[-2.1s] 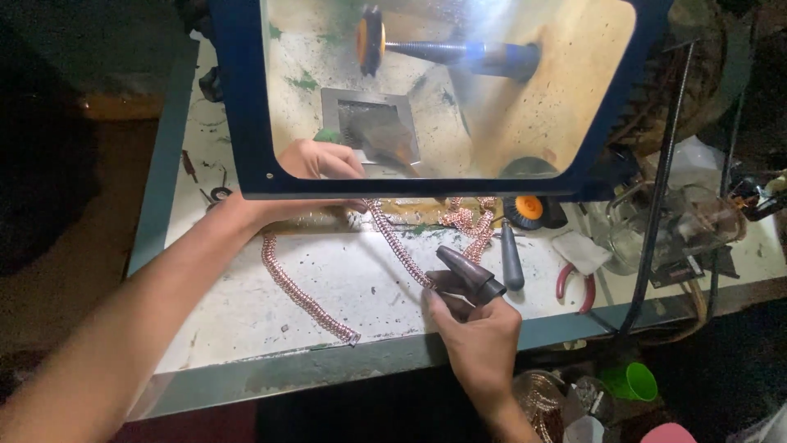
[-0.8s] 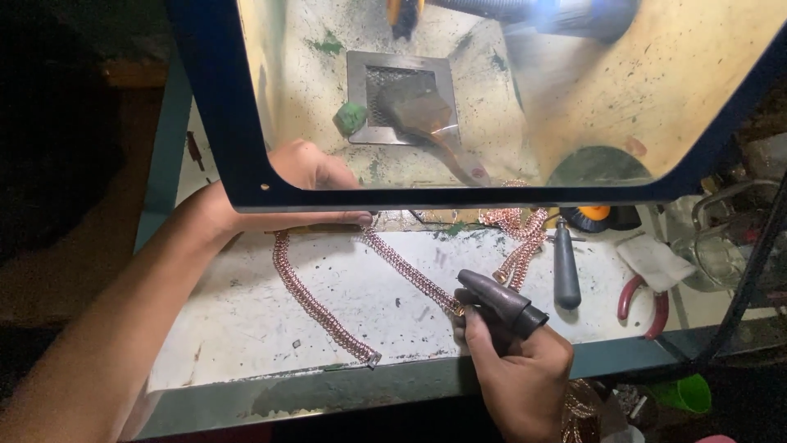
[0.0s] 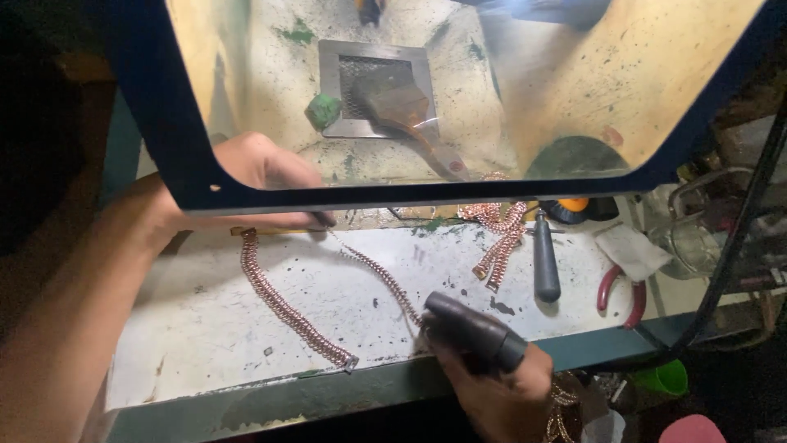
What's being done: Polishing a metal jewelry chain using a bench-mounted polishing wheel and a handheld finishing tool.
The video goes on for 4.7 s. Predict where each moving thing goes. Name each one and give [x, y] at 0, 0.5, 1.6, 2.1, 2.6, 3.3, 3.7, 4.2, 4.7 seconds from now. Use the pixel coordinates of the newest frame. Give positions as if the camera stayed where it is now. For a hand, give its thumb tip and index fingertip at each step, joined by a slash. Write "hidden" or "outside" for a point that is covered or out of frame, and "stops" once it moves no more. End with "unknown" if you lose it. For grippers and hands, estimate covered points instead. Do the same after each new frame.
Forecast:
rose-gold chain bracelet: [384, 277] [353, 298] stops
rose-gold chain bracelet: [505, 252] [505, 252] [516, 253] [438, 250] [444, 249] [400, 239] stops
green polishing compound lump: [322, 111] [322, 111] [322, 111] [322, 111] [322, 111] [322, 111] [322, 111] [322, 111] [352, 102]
left hand: [317, 229]/[334, 230] [285, 223]/[296, 246] [351, 186]/[363, 183] [392, 300]/[423, 278] [371, 232]/[351, 239] [360, 191]/[350, 197] [351, 180]/[355, 179] [353, 185]/[360, 181] [347, 186]/[355, 185]
right hand: [432, 346]/[471, 332] [421, 379]/[412, 353] [554, 275]/[585, 249] [505, 246]/[546, 215] [522, 268]/[546, 249] [459, 280]/[469, 239] [451, 216]/[478, 226] [372, 132]/[374, 110] [330, 112]/[347, 69]

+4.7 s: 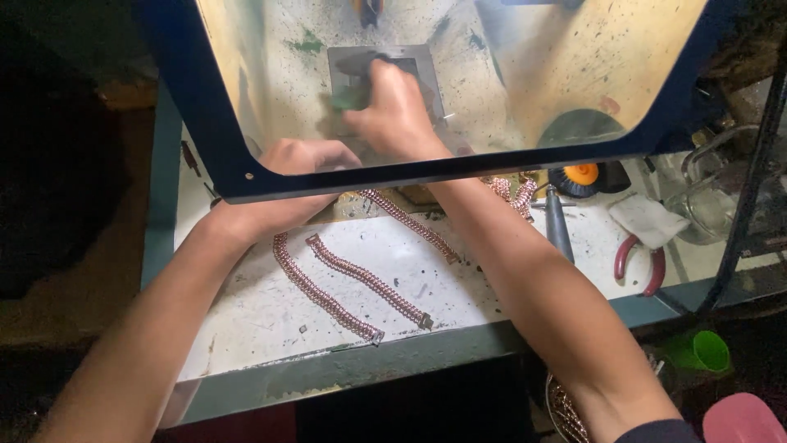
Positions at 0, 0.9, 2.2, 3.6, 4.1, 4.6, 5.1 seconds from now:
rose-gold chain bracelet: [406, 219] [403, 219] [393, 209] [371, 84] [375, 81] [380, 89] [386, 93]
green polishing compound lump: [349, 98] [368, 41] [373, 132] stops
left hand: [350, 176]/[359, 176] [359, 179]/[359, 179] [347, 150]/[348, 138] [370, 38]/[361, 14] [363, 41]/[349, 15] [356, 46]/[350, 19] [362, 43]/[355, 15]
right hand: [331, 112]/[344, 70] [359, 50]/[401, 6] [373, 135]/[389, 126] [366, 36]/[368, 61] [366, 49]/[362, 60] [364, 45]/[356, 62] [367, 38]/[360, 70]

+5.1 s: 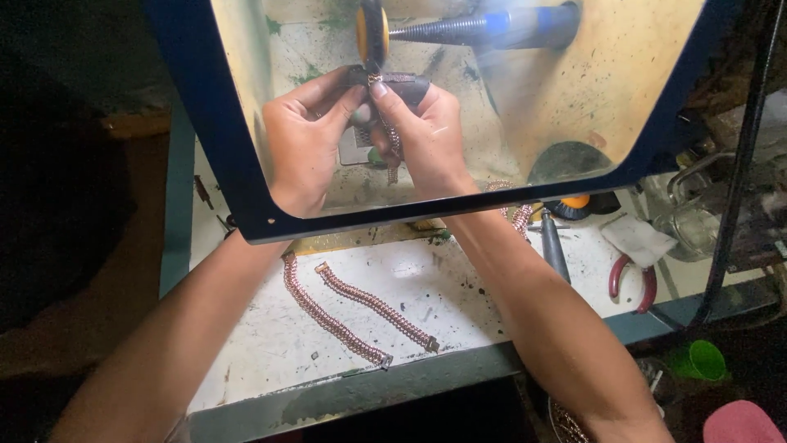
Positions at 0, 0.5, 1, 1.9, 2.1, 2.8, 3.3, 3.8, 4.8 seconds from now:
rose-gold chain bracelet: [391, 129] [387, 129] [387, 130] [390, 130] [388, 131] [370, 111] [383, 114] [390, 125] [386, 130]
left hand: [368, 86]/[361, 60] [366, 85]/[357, 62] [367, 89]/[358, 64] [368, 88]/[359, 61] [363, 84]/[355, 58] [331, 94]/[345, 72] [352, 96]/[347, 72] [360, 98]/[355, 69] [355, 93]/[351, 71]
right hand: [374, 83]/[367, 111] [370, 88]/[362, 106] [371, 84]/[357, 111] [372, 83]/[367, 105] [368, 84]/[361, 100] [370, 118]/[360, 116] [373, 125]/[369, 123] [374, 99]/[371, 103] [372, 91]/[360, 105]

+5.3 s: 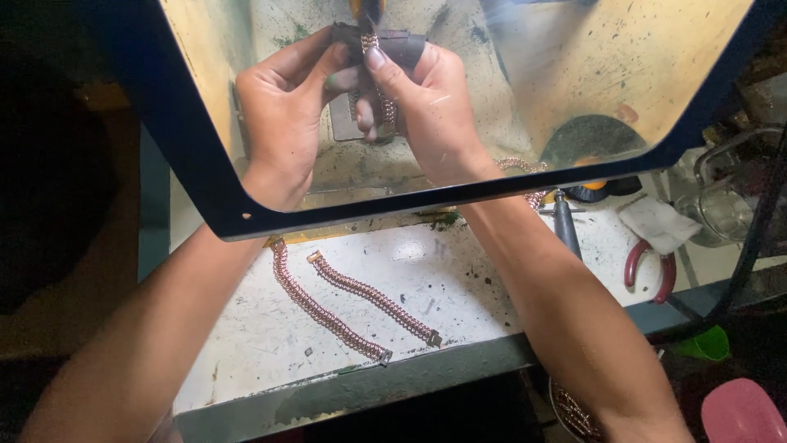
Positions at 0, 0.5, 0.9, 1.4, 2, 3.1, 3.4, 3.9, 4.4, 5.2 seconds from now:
rose-gold chain bracelet: [384, 96] [383, 95] [382, 93] [380, 53] [385, 33] [376, 41] [373, 46] [371, 47] [361, 42] [379, 41]
left hand: [345, 50]/[338, 25] [345, 51]/[335, 24] [345, 46]/[337, 24] [352, 43]/[340, 17] [358, 19]/outside [348, 33]/[334, 3] [343, 33]/[331, 8] [342, 29]/[333, 1] [336, 31]/outside [353, 43]/[343, 8]
right hand: [366, 54]/[350, 57] [367, 57]/[352, 52] [368, 50]/[349, 58] [373, 45]/[352, 56] [374, 17]/[365, 59] [358, 23]/[347, 57] [358, 37]/[354, 55] [360, 28]/[362, 56] [349, 27]/[359, 58] [368, 40]/[362, 64]

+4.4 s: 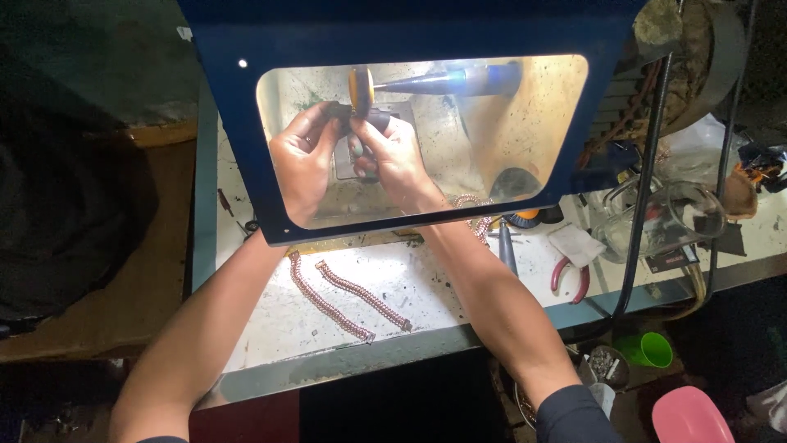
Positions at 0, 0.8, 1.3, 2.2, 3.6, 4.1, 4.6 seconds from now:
rose-gold chain bracelet: [357, 124] [368, 125] [362, 124] [364, 126] [361, 133] [354, 138] [357, 148]
left hand: [341, 118]/[335, 95] [352, 126]/[346, 107] [347, 120]/[340, 99] [351, 130]/[344, 107] [352, 136]/[356, 119] [350, 137]/[352, 131] [348, 130]/[349, 125]
right hand: [350, 115]/[355, 133] [361, 124]/[357, 138] [357, 114]/[361, 138] [359, 129]/[355, 142] [358, 138]/[357, 153] [365, 140]/[365, 159] [364, 142]/[353, 129]

